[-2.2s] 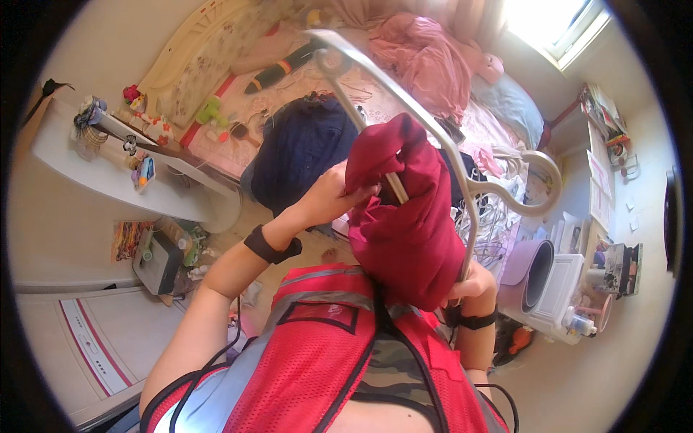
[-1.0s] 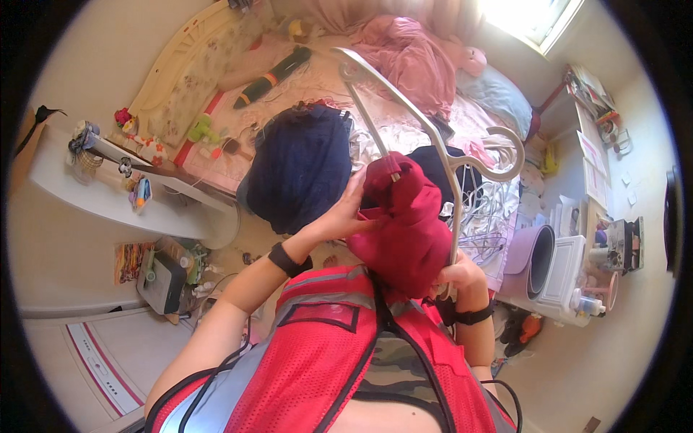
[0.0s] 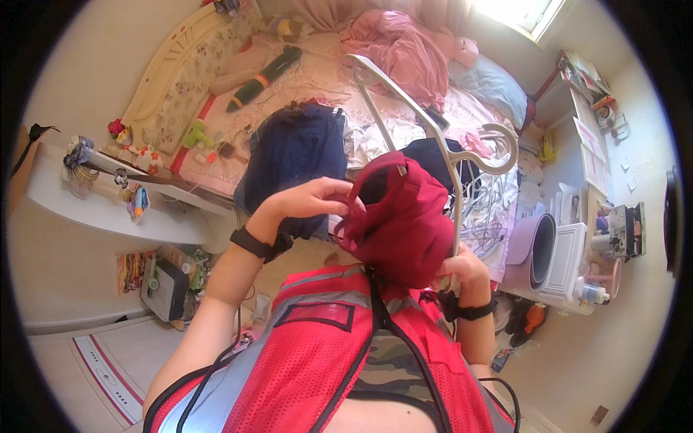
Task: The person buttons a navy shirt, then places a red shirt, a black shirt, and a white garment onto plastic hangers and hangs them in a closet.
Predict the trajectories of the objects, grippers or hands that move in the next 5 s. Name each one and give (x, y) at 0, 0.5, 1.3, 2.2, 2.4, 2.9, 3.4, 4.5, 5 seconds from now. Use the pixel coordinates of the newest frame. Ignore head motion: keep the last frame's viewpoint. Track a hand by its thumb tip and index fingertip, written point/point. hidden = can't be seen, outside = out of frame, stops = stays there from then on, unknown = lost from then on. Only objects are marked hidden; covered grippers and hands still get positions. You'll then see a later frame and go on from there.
dark red garment: (396, 225) (390, 221) (392, 223) (404, 231) (411, 229) (398, 216) (380, 200) (356, 197) (360, 198)
light grey plastic hanger: (444, 149) (419, 149) (423, 150) (434, 146) (448, 141) (432, 133) (412, 158) (414, 142) (423, 139)
left hand: (347, 214)/(364, 207) (379, 186)/(402, 137) (348, 170)/(340, 173) (376, 245)/(375, 202) (373, 259)/(387, 233) (370, 148)/(399, 156) (373, 128)/(395, 128) (347, 120)/(351, 130) (327, 116)/(311, 115)
right hand: (438, 271)/(429, 264) (422, 267)/(412, 258) (425, 265)/(417, 257) (436, 272)/(424, 258) (451, 275)/(437, 259) (440, 249)/(436, 242) (397, 256)/(398, 243) (435, 261)/(432, 238) (444, 264)/(436, 243)

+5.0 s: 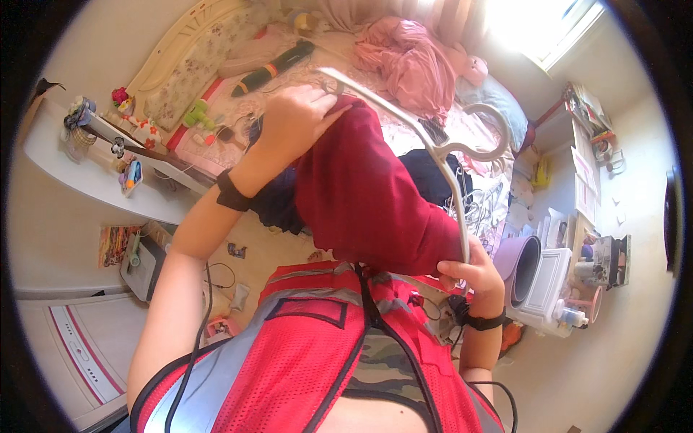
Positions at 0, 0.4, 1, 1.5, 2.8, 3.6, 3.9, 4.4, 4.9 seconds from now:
dark red garment: (366, 195) (386, 207) (386, 237) (399, 224) (343, 293) (345, 357) (324, 378) (333, 411) (334, 421)
light grey plastic hanger: (433, 147) (438, 150) (406, 201) (430, 167) (360, 357) outside outside outside hidden
left hand: (344, 111)/(327, 108) (363, 115)/(359, 100) (346, 193)/(325, 178) (362, 188)/(354, 186) (347, 284)/(332, 301) (378, 294)/(379, 290) (361, 312)/(360, 314) (277, 374)/(310, 343) (294, 352)/(331, 311)
right hand: (439, 269)/(434, 247) (452, 285)/(444, 265) (451, 244)/(454, 240) (474, 197)/(492, 173) (369, 361)/(409, 360) outside outside unknown

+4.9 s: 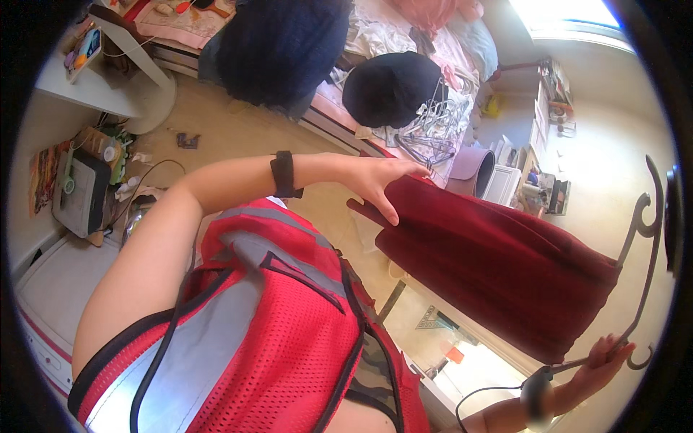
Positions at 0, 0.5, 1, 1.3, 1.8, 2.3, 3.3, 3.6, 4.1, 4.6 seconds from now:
dark red garment: (493, 265) (495, 243) (445, 191) (391, 108) (326, 88) (302, 73) outside (314, 1) (290, 28) (281, 29)
light grey plastic hanger: (631, 323) (651, 319) hidden (648, 120) (416, 9) outside outside outside outside outside
left hand: (391, 221)/(429, 174) (402, 217)/(451, 148) (308, 169)/(330, 156) (265, 142)/(280, 132) (244, 122)/(249, 113) (247, 121)/(241, 113) outside outside outside outside

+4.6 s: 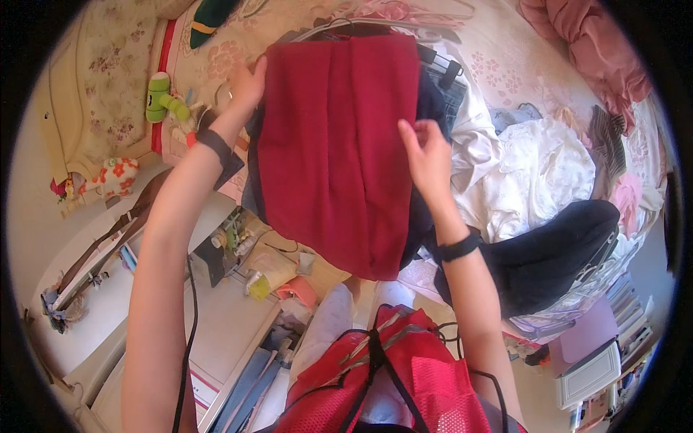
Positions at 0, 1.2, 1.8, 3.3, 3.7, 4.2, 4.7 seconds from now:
dark red garment: (340, 152) (575, 386) stops
black garment: (536, 260) (536, 260) (525, 264) (488, 360) (532, 334) (534, 319) (526, 309)
light grey plastic hanger: hidden hidden hidden (601, 389) (593, 295) (583, 265) (559, 291)
left hand: (263, 54)/(247, 54) (301, 195)/(286, 171) (328, 295)/(332, 290) outside outside (439, 425)/(418, 431) (436, 396)/(426, 400)
right hand: (402, 125)/(416, 133) (425, 233)/(429, 212) (503, 307)/(514, 307) outside (556, 313)/(560, 312) (551, 283)/(552, 283) (532, 306)/(542, 295)

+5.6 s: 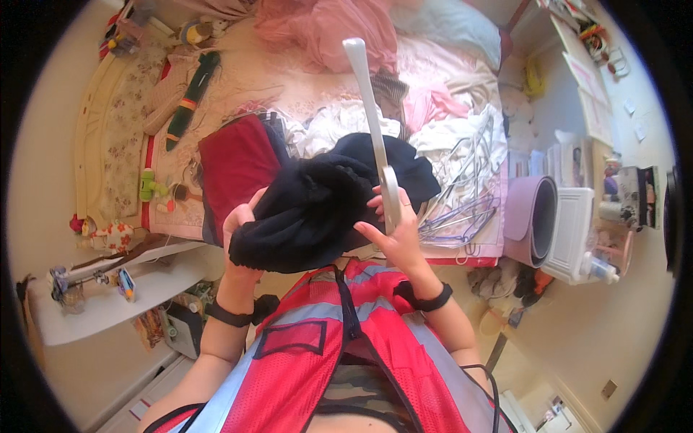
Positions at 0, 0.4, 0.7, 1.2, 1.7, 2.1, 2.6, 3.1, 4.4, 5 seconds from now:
black garment: (319, 206) (241, 271) (234, 328) (226, 311) (274, 343) (285, 320) (363, 332) (363, 317) (322, 296) (299, 322)
light grey plastic hanger: (382, 162) (497, 101) hidden hidden hidden hidden (612, 122) (466, 176) (486, 189) (452, 282)
left hand: (244, 216)/(264, 216) (152, 290)/(157, 289) (166, 281)/(163, 275) (139, 224)/(121, 195) (176, 283)/(166, 257) (219, 249)/(214, 233) (253, 401)/(246, 389) (277, 417)/(252, 397) (213, 332)/(213, 320) (219, 291)/(209, 275)
right hand: (358, 224)/(378, 201) (399, 199)/(393, 183) (521, 379)/(525, 333) unknown

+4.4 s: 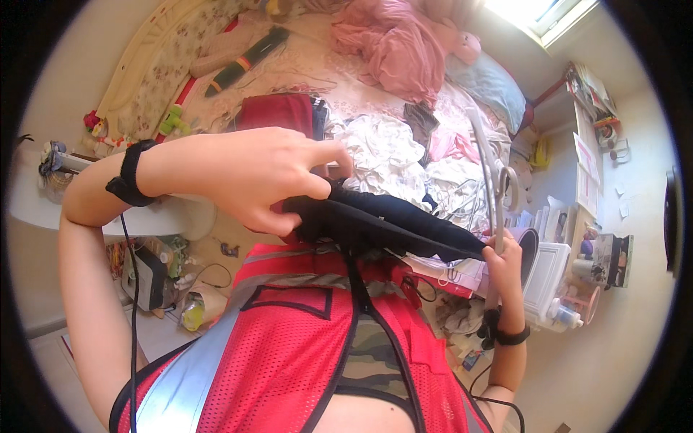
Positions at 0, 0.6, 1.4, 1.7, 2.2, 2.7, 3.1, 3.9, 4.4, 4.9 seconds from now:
black garment: (379, 225) (363, 234) (361, 248) (381, 237) (386, 276) (390, 227) (366, 257) (371, 207) (349, 162) (349, 183)
light grey plastic hanger: (496, 200) (469, 250) (471, 256) (496, 241) (531, 273) (491, 271) (448, 209) (434, 172) (391, 96) (293, 114)
left hand: (286, 212)/(298, 197) (292, 188)/(295, 167) (284, 188)/(289, 179) (302, 203)/(309, 188) (307, 327)/(303, 296) (337, 265)/(329, 236) (414, 266)/(401, 232) (388, 179)/(387, 155) (371, 113)/(359, 95) (275, 122)/(276, 108)
right hand: (488, 250)/(488, 247) (479, 307)/(480, 302) (482, 300)/(476, 295) (498, 287)/(503, 280) (506, 313)/(506, 296) (496, 305)/(496, 285) (443, 212)/(462, 209) (418, 171)/(445, 186) (388, 205)/(409, 173) (454, 209)/(452, 202)

